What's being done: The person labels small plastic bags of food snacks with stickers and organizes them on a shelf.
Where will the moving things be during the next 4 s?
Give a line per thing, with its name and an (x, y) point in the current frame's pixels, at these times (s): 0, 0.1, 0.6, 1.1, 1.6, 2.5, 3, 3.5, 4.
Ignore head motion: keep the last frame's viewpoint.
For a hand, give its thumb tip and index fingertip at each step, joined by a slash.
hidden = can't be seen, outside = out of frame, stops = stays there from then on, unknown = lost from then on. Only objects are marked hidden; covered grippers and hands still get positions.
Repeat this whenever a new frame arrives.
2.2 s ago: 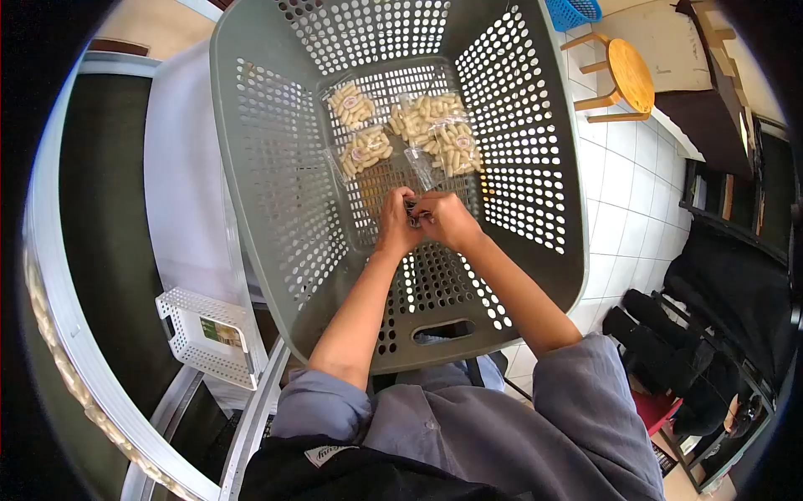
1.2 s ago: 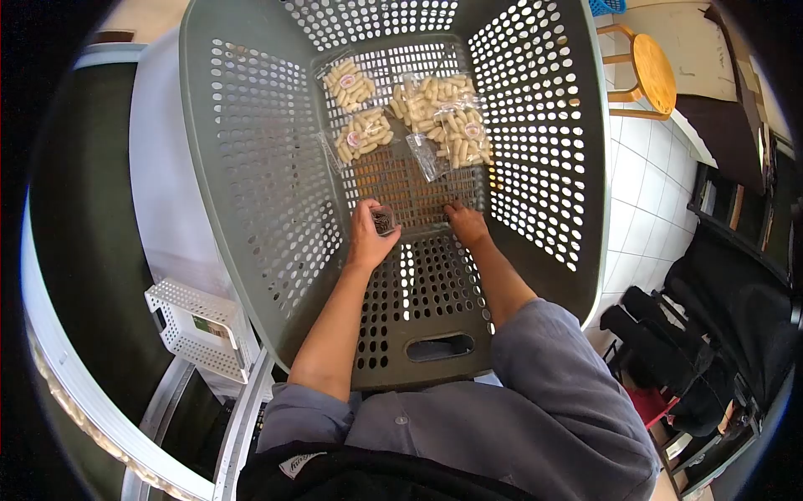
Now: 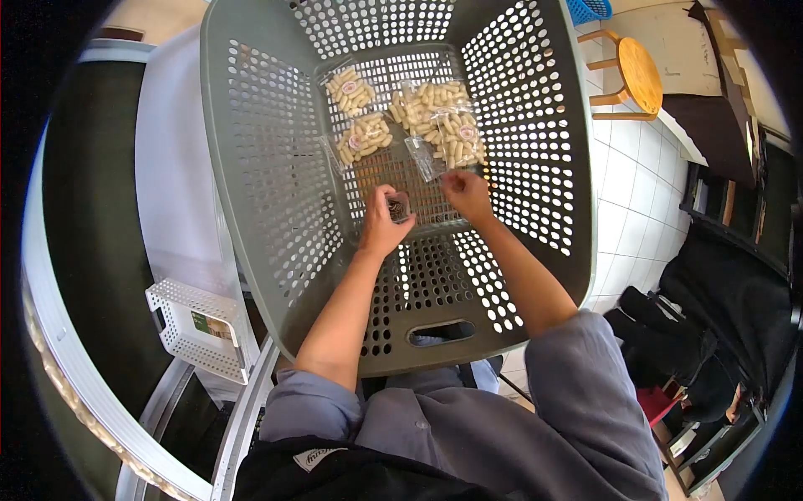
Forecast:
gray-green perforated laundry basket: (399, 157) (399, 157) (399, 157) (399, 157) (399, 157) (423, 170) (442, 196) (438, 189) (434, 215)
small clear zip bag of sunflower seeds: (398, 208) (393, 211) (380, 216) (384, 217) (406, 203) (301, 402) (331, 388) (355, 364) (374, 361)
left hand: (412, 216)/(393, 191) (408, 219)/(388, 195) (394, 221)/(374, 199) (397, 224)/(378, 201) (423, 213)/(404, 184) (280, 394)/(275, 413) (312, 363)/(285, 341) (334, 338)/(304, 325) (350, 338)/(326, 330)
right hand: (440, 192)/(440, 185) (448, 205)/(448, 195) (445, 217)/(446, 209) (443, 215)/(446, 211) (417, 211)/(417, 204) (572, 272)/(576, 243) (600, 244)/(592, 216) (592, 207)/(572, 193) (448, 256)/(433, 246)

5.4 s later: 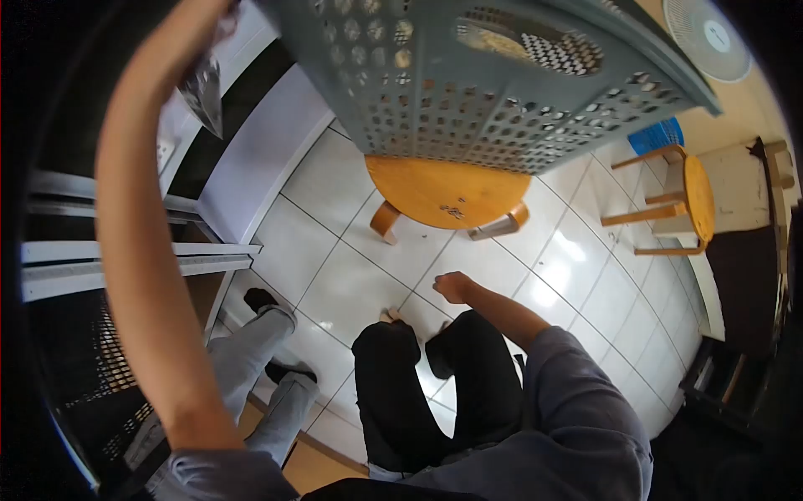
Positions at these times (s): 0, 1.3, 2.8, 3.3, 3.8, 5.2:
gray-green perforated laundry basket: (470, 78) (467, 90) (477, 81) (490, 76) (644, 136) (716, 174)
small clear zip bag of sunflower seeds: (203, 90) (222, 98) (214, 93) (266, 60) (464, 40) hidden
left hand: outside (292, 11)/(287, 40) outside/(258, 25) outside outside unknown
right hand: (443, 292)/(441, 290) (412, 278)/(407, 275) (566, 169)/(621, 172) (645, 118)/(688, 105) (730, 230)/(757, 224) unknown

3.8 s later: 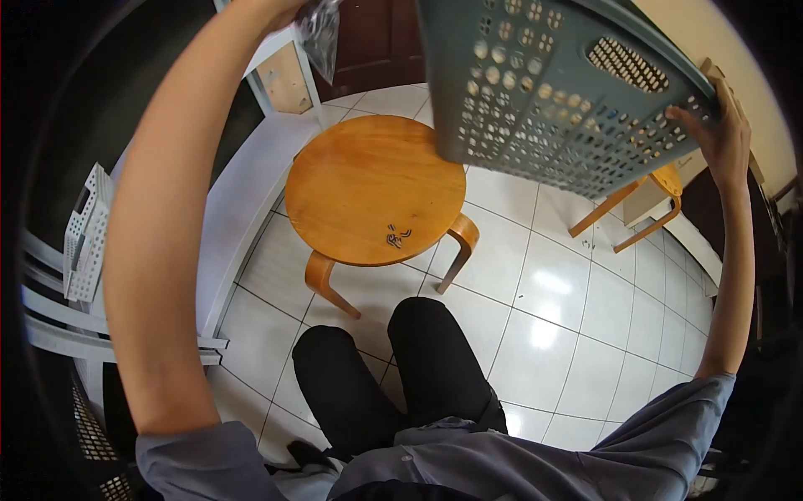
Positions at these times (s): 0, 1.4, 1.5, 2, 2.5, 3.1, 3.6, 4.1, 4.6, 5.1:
gray-green perforated laundry basket: (562, 94) (642, 99) (635, 111) (578, 162) (522, 162) (523, 175) stops
small clear zip bag of sunflower seeds: (319, 35) hidden hidden hidden (771, 149) (638, 214) (447, 288) (424, 291) (404, 236) (397, 255)
small pile of loose sunflower seeds: (397, 237) (397, 237) (397, 237) (397, 237) (397, 237) (397, 237) (397, 237) (392, 244) (392, 212) (382, 197)

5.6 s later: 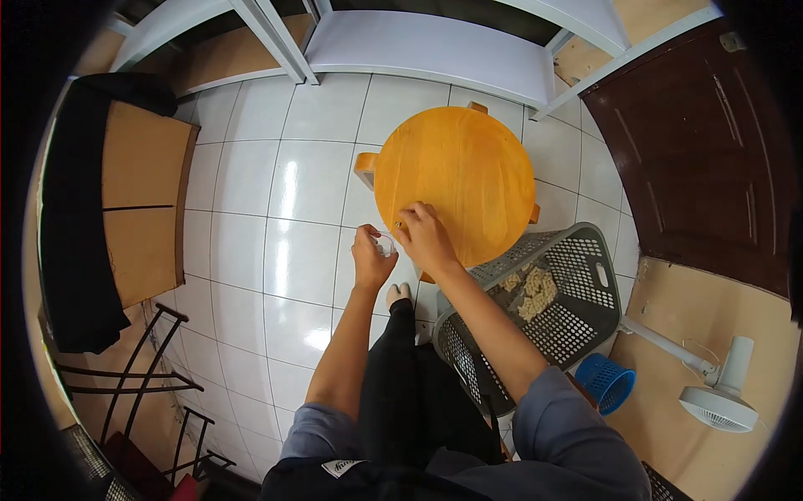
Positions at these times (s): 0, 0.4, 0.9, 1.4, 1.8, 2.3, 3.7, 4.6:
gray-green perforated laundry basket: (532, 314) (532, 314) (532, 314) (538, 312) (562, 311) (642, 361) (514, 205) (531, 185)
small clear zip bag of sunflower seeds: (384, 247) (380, 237) (368, 273) (386, 320) (418, 383) outside hidden hidden
left hand: (393, 250)/(376, 231) (397, 240)/(378, 230) (381, 271)/(358, 262) (403, 314)/(375, 310) (432, 386)/(389, 343) unknown
right hand: (403, 228)/(403, 214) (390, 242)/(385, 240) (469, 345)/(473, 335) (466, 382)/(476, 371) (592, 371)/(600, 369) outside (335, 459)/(369, 422) unknown

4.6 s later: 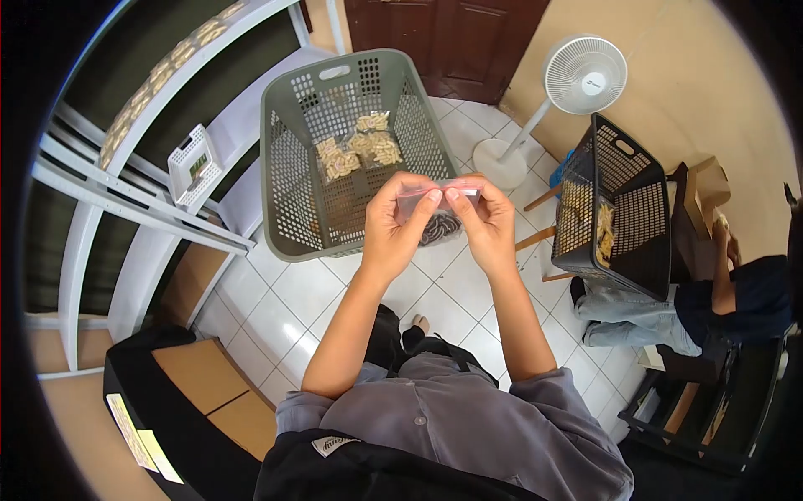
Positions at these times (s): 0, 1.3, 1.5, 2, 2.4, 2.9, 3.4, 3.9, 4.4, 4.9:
small clear zip bag of sunflower seeds: (438, 215) (443, 144) (426, 126) (421, 126) (405, 123) (454, 136) (553, 161) (579, 184) (583, 177) (595, 175)
left hand: (434, 194)/(434, 190) (428, 126)/(427, 119) (410, 109)/(410, 108) (401, 104)/(396, 108) (392, 100)/(393, 102) (437, 110)/(441, 111) (547, 152)/(546, 133) (584, 164)/(588, 132) (587, 162)/(584, 107) (582, 156)/(570, 114)
right hand: (448, 195)/(447, 188) (462, 131)/(462, 121) (441, 122)/(450, 106) (435, 111)/(455, 95) (425, 107)/(448, 88) (493, 127)/(493, 120) (585, 150)/(580, 147) (594, 169)/(594, 165) (597, 164)/(595, 163) (619, 163)/(614, 160)

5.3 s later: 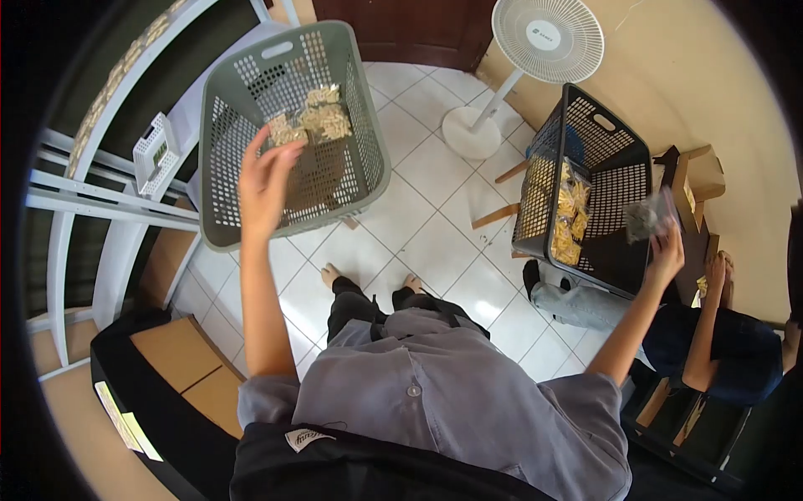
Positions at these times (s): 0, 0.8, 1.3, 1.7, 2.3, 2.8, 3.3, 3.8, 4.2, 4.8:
gray-green perforated laundry basket: (295, 135) (295, 135) (295, 135) (295, 135) (296, 140) (286, 152) (280, 153) (270, 143) (270, 143) hidden
small clear zip bag of sunflower seeds: (649, 217) (625, 253) hidden hidden hidden hidden hidden hidden hidden hidden
left hand: (289, 151)/(273, 129) (262, 244)/(244, 234) (268, 246)/(244, 233) (226, 244)/(204, 234) (221, 237)/(211, 219) (229, 255)/(218, 237) (223, 259)/(215, 240) (175, 297)/(165, 277) (145, 308)/(148, 309) (183, 398)/(191, 414)
right hand: (673, 226)/(670, 217) (629, 260)/(627, 258) (572, 265)/(576, 258) (309, 232)/(305, 203) (325, 208)/(354, 193) (332, 208)/(358, 183) (326, 218)/(358, 202) (231, 230)/(235, 211) (133, 241)/(126, 234) (109, 340)/(96, 343)

